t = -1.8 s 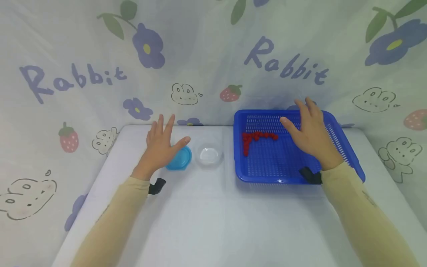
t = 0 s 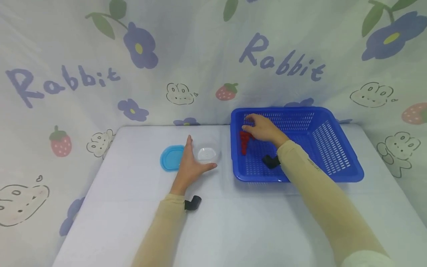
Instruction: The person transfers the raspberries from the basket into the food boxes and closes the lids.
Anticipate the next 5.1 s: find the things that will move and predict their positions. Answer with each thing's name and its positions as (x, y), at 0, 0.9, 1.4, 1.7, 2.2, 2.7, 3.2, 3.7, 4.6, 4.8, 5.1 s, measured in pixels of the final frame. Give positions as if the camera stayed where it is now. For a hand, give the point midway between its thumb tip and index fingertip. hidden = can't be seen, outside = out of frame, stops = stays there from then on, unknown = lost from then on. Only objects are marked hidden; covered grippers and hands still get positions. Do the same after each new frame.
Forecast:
red raspberry: hidden hidden hidden hidden hidden hidden hidden (239, 122) (224, 129) (220, 131) (210, 138)
right hand: (238, 122) (236, 130) (238, 133) (239, 134) (235, 135) (236, 135) (235, 126) (232, 122) (218, 130) (213, 133) (202, 138)

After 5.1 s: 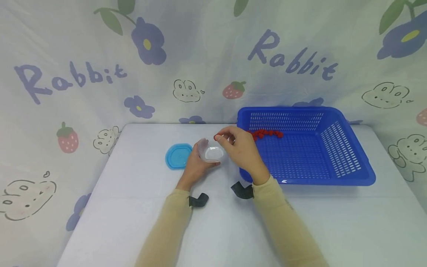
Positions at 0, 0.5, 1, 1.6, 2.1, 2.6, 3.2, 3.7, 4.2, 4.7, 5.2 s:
red raspberry: (217, 137) (206, 143) (198, 147) (206, 145) (213, 142) (221, 153) stops
right hand: (209, 137) (198, 144) (189, 149) (198, 144) (204, 141) (206, 143) (197, 146) (192, 148) (202, 142) (224, 132) (243, 124)

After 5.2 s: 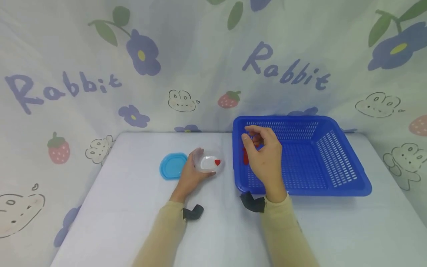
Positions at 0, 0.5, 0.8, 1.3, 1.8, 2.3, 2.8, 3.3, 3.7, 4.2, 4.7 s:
right hand: (238, 132) (242, 126) (246, 121) (248, 116) (246, 116) (243, 121) (240, 129) (242, 137) (243, 145) (244, 148) (245, 150)

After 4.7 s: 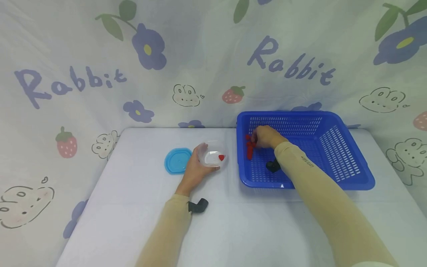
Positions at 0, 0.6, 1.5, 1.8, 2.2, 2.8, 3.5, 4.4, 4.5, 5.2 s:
red raspberry: hidden hidden (253, 133) (254, 131) (251, 129) (247, 131) (240, 138) (218, 150) (216, 152) (205, 153)
right hand: (249, 146) (247, 147) (246, 138) (246, 135) (241, 133) (237, 134) (231, 141) (209, 153) (208, 154) (196, 155)

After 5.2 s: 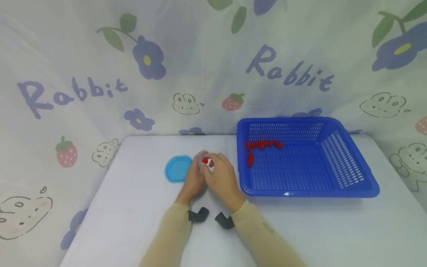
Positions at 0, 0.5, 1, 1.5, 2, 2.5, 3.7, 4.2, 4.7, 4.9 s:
red raspberry: (205, 160) (211, 160) (213, 160) hidden hidden hidden (217, 170) stops
right hand: (196, 162) (202, 160) (205, 159) (205, 160) (199, 163) (192, 165) (212, 151) (222, 145) (233, 133) (235, 129)

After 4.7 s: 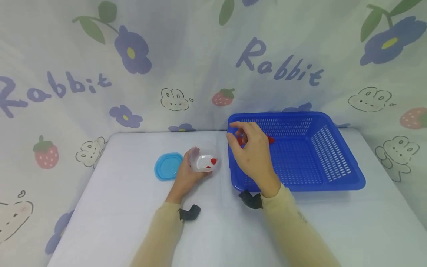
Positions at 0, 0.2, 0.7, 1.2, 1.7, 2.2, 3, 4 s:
right hand: (223, 130) (226, 126) (234, 122) (236, 125) (232, 130) (233, 136) (235, 145) (233, 138)

